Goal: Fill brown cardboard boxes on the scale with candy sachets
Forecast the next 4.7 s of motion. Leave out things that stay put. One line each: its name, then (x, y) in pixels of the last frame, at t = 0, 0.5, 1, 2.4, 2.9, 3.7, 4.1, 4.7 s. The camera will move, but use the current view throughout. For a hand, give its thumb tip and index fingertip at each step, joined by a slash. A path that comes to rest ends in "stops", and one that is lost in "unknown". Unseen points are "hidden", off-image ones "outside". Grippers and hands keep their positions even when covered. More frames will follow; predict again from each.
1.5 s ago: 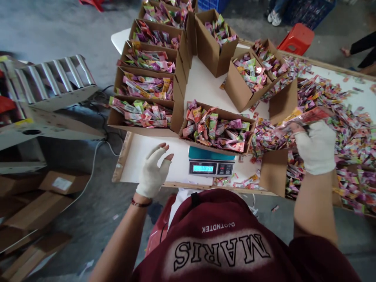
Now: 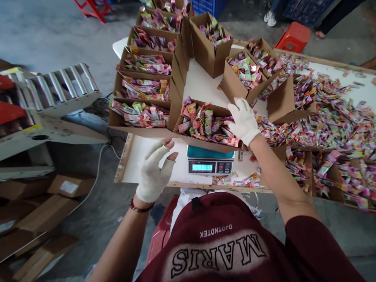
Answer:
brown cardboard box of sachets: (210, 126) (210, 126) (210, 126) (211, 125) (182, 141) (137, 138) (136, 141) (104, 160)
brown cardboard box of sachets: (292, 170) (292, 170) (292, 170) (292, 170) (263, 154) (209, 126) (211, 133) (212, 133)
left hand: (175, 154)/(175, 145) (191, 151)/(191, 142) (195, 150)/(196, 141) (205, 149)/(207, 142) (173, 162)/(181, 165) (136, 149)/(143, 153) (138, 153)/(142, 153) (164, 164)/(165, 157)
right hand: (229, 119)/(227, 111) (219, 127)/(221, 124) (230, 129)/(231, 125) (278, 140)/(290, 131) unknown

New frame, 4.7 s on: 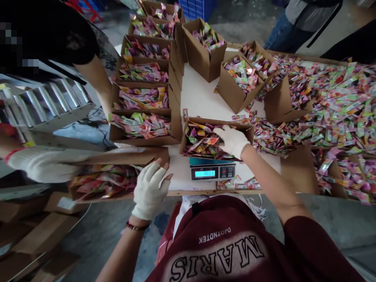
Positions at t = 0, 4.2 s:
left hand: (169, 175)/(169, 168) (168, 169)/(164, 158)

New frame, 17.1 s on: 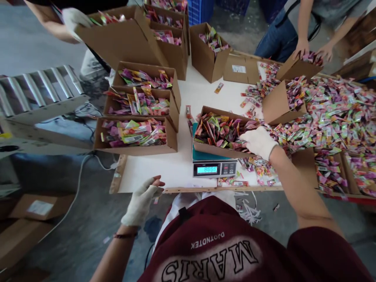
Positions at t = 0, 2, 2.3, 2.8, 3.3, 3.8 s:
brown cardboard box of sachets: (226, 133) (227, 133) (221, 132) (192, 140) (164, 147) (137, 155)
brown cardboard box of sachets: (209, 51) (209, 51) (209, 51) (237, 88) (234, 87) (220, 106)
left hand: (162, 180)/(161, 178) (205, 143)/(209, 136) (223, 150)/(224, 144) unknown
right hand: (244, 143)/(242, 143) (273, 142)/(269, 143) (252, 130)/(253, 113) (234, 95)/(238, 90) (219, 89)/(223, 90) (241, 126)/(246, 129)

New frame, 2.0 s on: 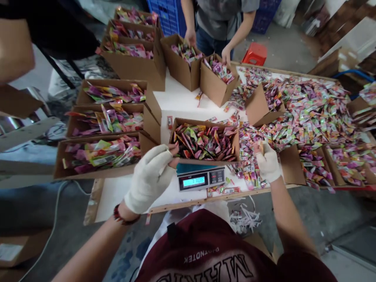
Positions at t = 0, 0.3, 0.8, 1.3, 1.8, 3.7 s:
brown cardboard box of sachets: (205, 143) (201, 142) (170, 154) (141, 165) (111, 177) (114, 144)
brown cardboard box of sachets: (183, 61) (183, 61) (216, 94) (213, 93) (195, 116) (194, 140)
left hand: (176, 159)/(181, 152) (200, 163)/(201, 156) unknown
right hand: (253, 147)/(251, 148) (230, 137)/(230, 120) (213, 102)/(216, 96) (198, 97)/(202, 97) (218, 134)/(225, 137) (246, 156)/(247, 153)

